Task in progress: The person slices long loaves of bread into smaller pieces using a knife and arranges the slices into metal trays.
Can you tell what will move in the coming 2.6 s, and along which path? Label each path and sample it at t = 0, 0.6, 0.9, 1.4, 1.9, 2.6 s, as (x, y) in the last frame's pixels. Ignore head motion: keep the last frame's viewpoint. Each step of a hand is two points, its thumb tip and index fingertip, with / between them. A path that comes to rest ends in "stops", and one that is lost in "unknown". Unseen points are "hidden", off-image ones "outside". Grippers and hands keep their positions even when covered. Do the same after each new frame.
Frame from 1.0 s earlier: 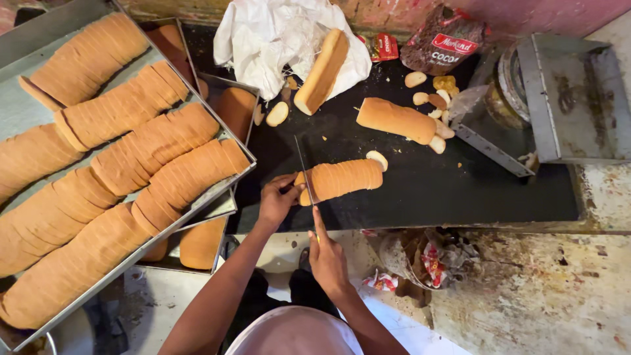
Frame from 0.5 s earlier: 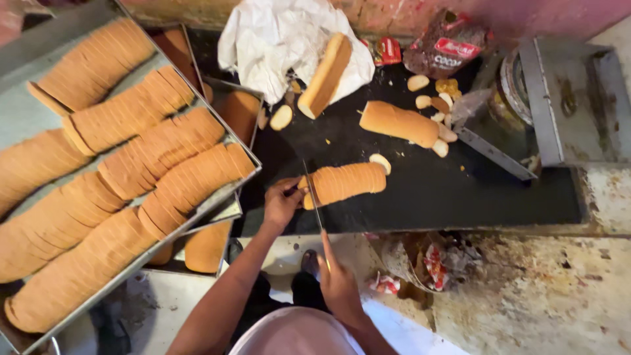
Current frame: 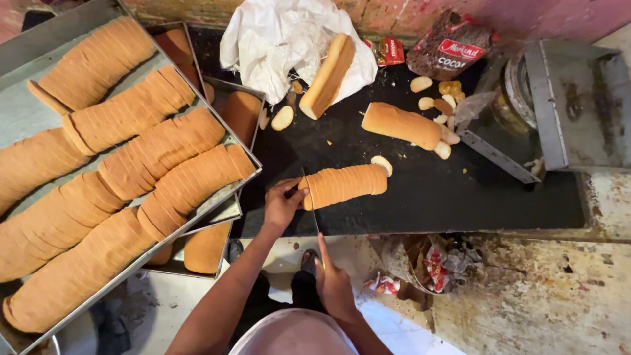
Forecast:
long knife: (314, 214) (307, 190) (309, 192) (310, 204) (310, 214) (345, 91)
small bread end piece: hidden hidden hidden (298, 193) (295, 188) (287, 169)
left hand: (307, 191)/(304, 179) (303, 192)/(305, 183) (303, 192)/(305, 185) (303, 189)/(305, 184) (300, 190)/(295, 174) (314, 206)/(310, 170)
right hand: (316, 256)/(324, 229) (309, 241)/(318, 213) (308, 242)/(318, 214) (307, 248)/(316, 220) (312, 259)/(324, 230) (357, 206)/(378, 162)

